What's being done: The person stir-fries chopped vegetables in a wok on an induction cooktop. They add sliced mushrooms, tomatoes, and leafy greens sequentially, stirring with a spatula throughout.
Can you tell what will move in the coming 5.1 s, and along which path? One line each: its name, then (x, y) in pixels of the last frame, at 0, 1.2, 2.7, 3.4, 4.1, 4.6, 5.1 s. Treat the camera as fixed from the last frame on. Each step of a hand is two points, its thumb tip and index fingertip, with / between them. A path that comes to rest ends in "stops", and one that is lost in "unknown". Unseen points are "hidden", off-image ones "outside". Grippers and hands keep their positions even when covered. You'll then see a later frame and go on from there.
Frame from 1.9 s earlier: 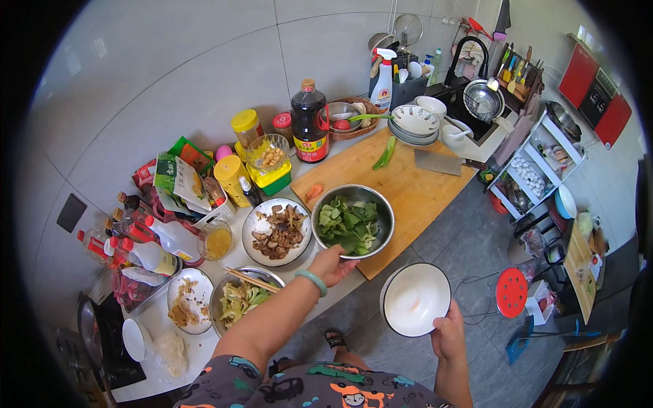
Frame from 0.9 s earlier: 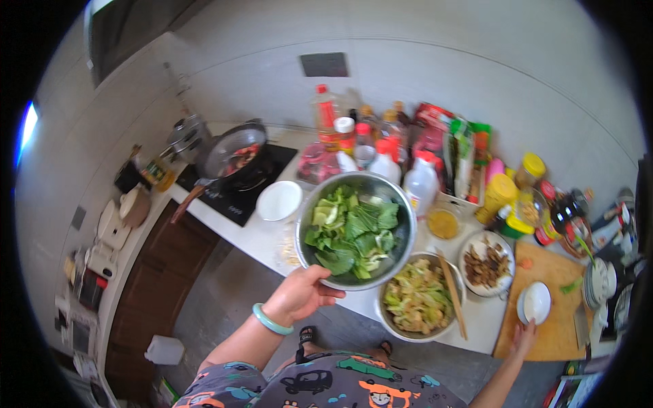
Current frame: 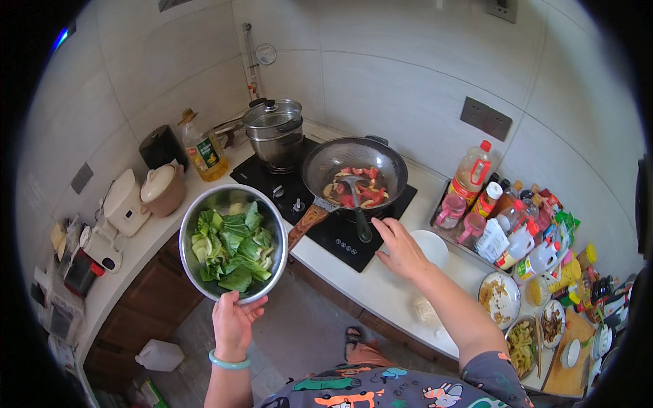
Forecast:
steel bowl of leafy greens: (234, 244) (261, 209) stops
metal spatula with dark handle: (358, 205) (353, 194) (370, 195) (370, 173) (370, 160) (382, 193) (394, 158)
left hand: (233, 290)/(245, 283) (262, 243)/(267, 240) stops
right hand: (380, 253)/(375, 221) (380, 221)/(368, 210) (403, 220)/(387, 208) (393, 193)/(388, 183) (374, 169)/(375, 161) (414, 217)/(402, 207) (402, 165)/(405, 159)

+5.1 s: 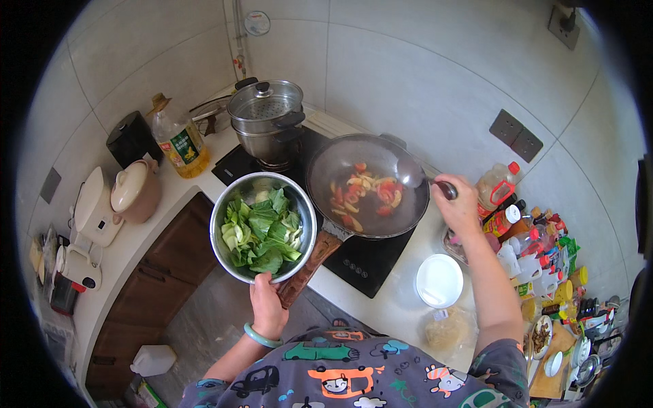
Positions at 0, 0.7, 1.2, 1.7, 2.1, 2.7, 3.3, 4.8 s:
metal spatula with dark handle: (428, 180) (371, 202) (407, 220) (370, 198) (390, 214) (415, 198) (416, 188) (432, 217)
right hand: (435, 187)/(438, 180) (392, 223)/(385, 214) (427, 242)/(422, 231) (391, 224)/(386, 215) (410, 242)/(404, 230) (444, 190)/(447, 192) (452, 180)/(454, 181) (467, 245)/(461, 232)

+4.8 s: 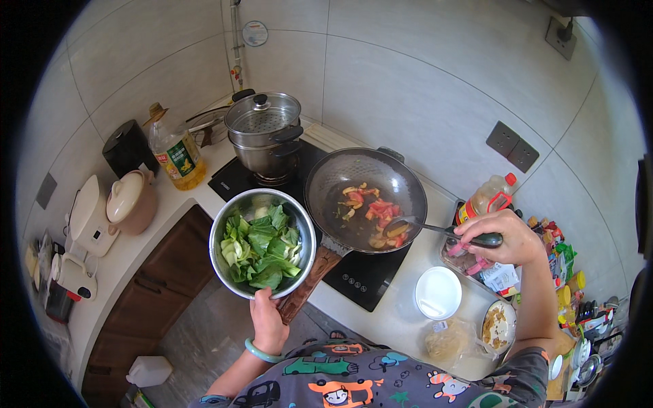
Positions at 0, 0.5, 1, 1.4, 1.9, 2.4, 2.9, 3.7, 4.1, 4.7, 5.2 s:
metal spatula with dark handle: (437, 228) (397, 209) (397, 196) (421, 236) (395, 179) (423, 231) (427, 193) (389, 191) (403, 232) (375, 219) (387, 213)
right hand: (470, 254)/(465, 242) (430, 239)/(414, 232) (426, 228)/(411, 219) (442, 254)/(439, 245) (399, 190)/(402, 182) (465, 260)/(454, 251) (439, 207)/(441, 198) (385, 195)/(387, 186) (433, 263)/(430, 254) (395, 251)/(390, 244) (398, 248)/(395, 239)

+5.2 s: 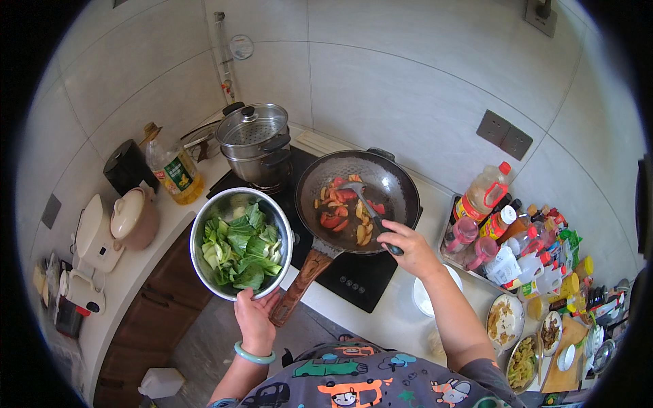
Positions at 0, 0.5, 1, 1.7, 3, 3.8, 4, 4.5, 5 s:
metal spatula with dark handle: (371, 212) (368, 206) (376, 193) (392, 210) (402, 220) (354, 238) (354, 237) (365, 218) (377, 216)
right hand: (386, 247)/(382, 238) (396, 241)/(382, 230) (393, 228)/(389, 218) (404, 241)/(401, 233) (419, 257)/(419, 247) (381, 281)/(376, 271) (382, 276)/(377, 265) (391, 253)/(386, 243) (402, 252)/(398, 243)

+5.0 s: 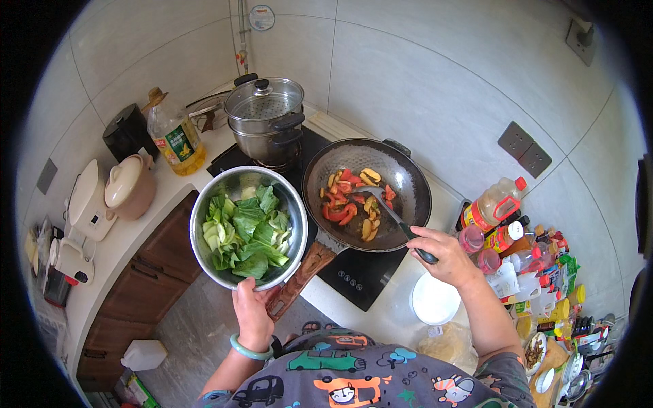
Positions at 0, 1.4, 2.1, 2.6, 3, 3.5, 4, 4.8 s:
metal spatula with dark handle: (393, 214) (405, 192) (395, 189) (393, 191) (386, 193) (383, 200) (393, 200) (386, 217)
right hand: (413, 254)/(411, 245) (411, 213)/(410, 202) (418, 210)/(414, 195) (409, 211)/(409, 195) (405, 218)/(406, 201) (403, 224)/(403, 208) (418, 227)/(416, 209) (416, 245)/(412, 226)

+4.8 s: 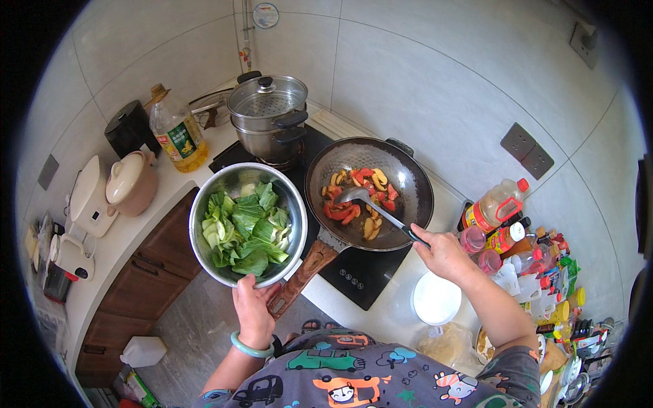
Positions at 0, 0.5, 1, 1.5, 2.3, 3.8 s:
metal spatula with dark handle: (388, 216) (397, 210) (399, 223) (392, 213) (375, 220) (388, 231)
right hand: (417, 245)/(413, 225) (425, 246)/(423, 228) (423, 257)/(423, 237) (418, 242)/(416, 222) (405, 251)/(400, 231) (421, 265)/(416, 245)

